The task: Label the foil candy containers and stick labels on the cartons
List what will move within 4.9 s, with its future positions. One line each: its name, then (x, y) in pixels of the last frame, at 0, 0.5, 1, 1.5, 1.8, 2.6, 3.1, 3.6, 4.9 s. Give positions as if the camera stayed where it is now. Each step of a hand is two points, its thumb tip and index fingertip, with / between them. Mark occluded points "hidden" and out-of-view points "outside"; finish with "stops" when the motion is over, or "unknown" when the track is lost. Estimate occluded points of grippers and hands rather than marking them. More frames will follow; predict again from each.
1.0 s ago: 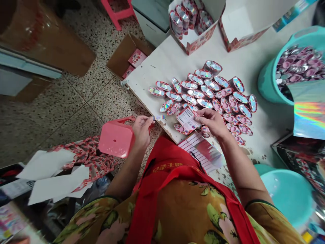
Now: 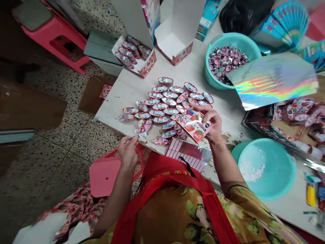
strawberry-print candy container: (194, 125) (191, 126) (168, 125) (149, 126) (146, 127) (141, 129) stops
holographic label strip: (142, 136) (146, 136) (136, 141) (129, 144) (130, 144) (139, 135) (144, 127) (141, 128) (141, 128)
left hand: (136, 137)/(131, 139) (140, 136)/(135, 138) (130, 141)/(127, 144) (124, 146)/(123, 149) (125, 145)/(123, 148) (138, 135)/(137, 137) (139, 129)/(134, 128) (173, 140)/(173, 137) (147, 143)/(146, 144)
right hand: (196, 127)/(200, 123) (193, 125)/(196, 123) (170, 125)/(169, 121) (153, 131)/(148, 126) (150, 133)/(148, 129) (144, 132)/(151, 133) (152, 125)/(153, 125) (185, 143)/(188, 141) (153, 142)/(159, 143)

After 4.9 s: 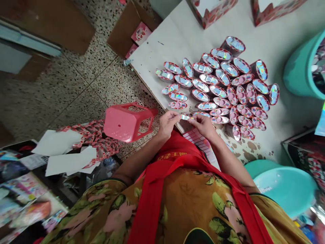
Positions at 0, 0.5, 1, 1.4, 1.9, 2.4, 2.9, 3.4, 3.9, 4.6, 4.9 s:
small sheet of foil label strips: (200, 142) (200, 142) (206, 141) (211, 147) (209, 145) (209, 145) (208, 143) (205, 150) (210, 159) (213, 158) (212, 156)
holographic label strip: (185, 117) (176, 103) (178, 105) (178, 105) (178, 105) (178, 105) (178, 105) (178, 105) (178, 105) hidden hidden
holographic label strip: hidden hidden hidden hidden (193, 126) (189, 119) (200, 115) hidden hidden hidden hidden
left hand: (181, 115)/(178, 116) (172, 103)/(169, 103) (195, 121)/(195, 118) (211, 142)/(216, 140) (191, 126)/(187, 127) (183, 115)/(182, 116) (190, 122)/(194, 119) (197, 129)/(200, 120) (191, 128)/(193, 113) (212, 150)/(215, 148) (207, 151)/(205, 152)
right hand: (188, 118)/(190, 121) (184, 104)/(186, 106) (215, 140)/(216, 138) (217, 141)/(215, 142) (205, 130)/(206, 124) (194, 122)/(194, 125) (215, 136)/(218, 135) (215, 151)/(212, 149) (213, 153)/(211, 152) (215, 150)/(214, 150) (216, 145)/(214, 145)

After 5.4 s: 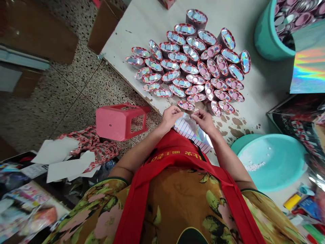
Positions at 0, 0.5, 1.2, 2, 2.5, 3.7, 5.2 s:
small sheet of foil label strips: (193, 132) (193, 132) (193, 132) (197, 135) (199, 132) (196, 134) (202, 135)
holographic label strip: (186, 116) (186, 111) (180, 101) stops
holographic label strip: hidden hidden hidden (202, 131) (195, 105) hidden hidden
left hand: (184, 114)/(180, 114) (182, 108)/(180, 109) (175, 100)/(174, 102) (196, 134)/(196, 136) (192, 104)/(187, 104) (199, 125)/(198, 122) (211, 106)/(211, 107)
right hand: (190, 115)/(193, 117) (190, 112)/(193, 115) (201, 120)/(204, 119) (205, 129)/(205, 132) (202, 104)/(199, 108) (205, 129)/(204, 127) (219, 117)/(219, 122)

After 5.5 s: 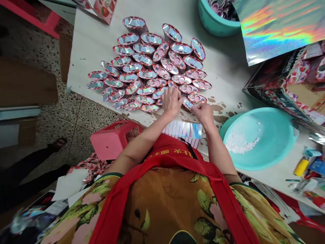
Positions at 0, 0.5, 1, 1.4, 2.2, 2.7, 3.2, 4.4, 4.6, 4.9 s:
holographic label strip: hidden hidden hidden (191, 121) (196, 99) stops
holographic label strip: hidden hidden hidden hidden hidden hidden (196, 129) (194, 97) (190, 89) (190, 89)
left hand: (183, 97)/(180, 98) (187, 128)/(186, 126) (188, 131)/(190, 130) (186, 119)/(182, 119) (190, 95)/(188, 96) (188, 128)/(187, 126) (192, 130)/(194, 127) (185, 95)/(184, 97) (181, 88)/(181, 91) (182, 83)/(178, 84)
right hand: (193, 108)/(196, 112) (194, 128)/(194, 127) (193, 125)/(195, 129) (199, 118)/(194, 119) (203, 100)/(210, 102) (196, 129)/(196, 129) (198, 126)/(198, 129) (197, 100)/(200, 104) (194, 93)/(198, 96) (198, 88)/(205, 91)

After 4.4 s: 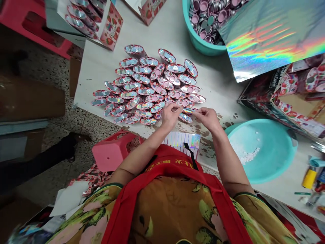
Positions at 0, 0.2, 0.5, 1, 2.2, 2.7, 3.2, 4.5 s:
holographic label strip: (188, 110) (185, 103) stops
holographic label strip: hidden hidden hidden hidden (190, 125) (197, 98) stops
left hand: (180, 109)/(179, 110) (177, 102)/(177, 105) (177, 98)/(173, 98) (185, 136)/(184, 137) (188, 119)/(184, 120) (189, 96)/(190, 98) (192, 120)/(191, 120) (196, 141)/(198, 137)
right hand: (192, 113)/(194, 116) (189, 106)/(193, 109) (192, 102)/(199, 104) (196, 139)/(197, 136) (194, 126)/(195, 129) (202, 101)/(205, 103) (203, 126)/(207, 125) (199, 138)/(199, 141)

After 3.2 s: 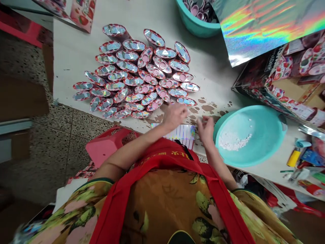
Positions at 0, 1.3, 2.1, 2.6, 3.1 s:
holographic label strip: hidden hidden hidden (183, 113) (170, 82)
left hand: (186, 109)/(185, 110) (192, 130)/(194, 127) (191, 138)/(192, 138) (181, 111)/(175, 111) (162, 82)/(162, 84)
right hand: (198, 115)/(202, 114) (194, 127)/(195, 130) (194, 127)/(195, 130) (188, 114)/(188, 117) (177, 83)/(179, 87)

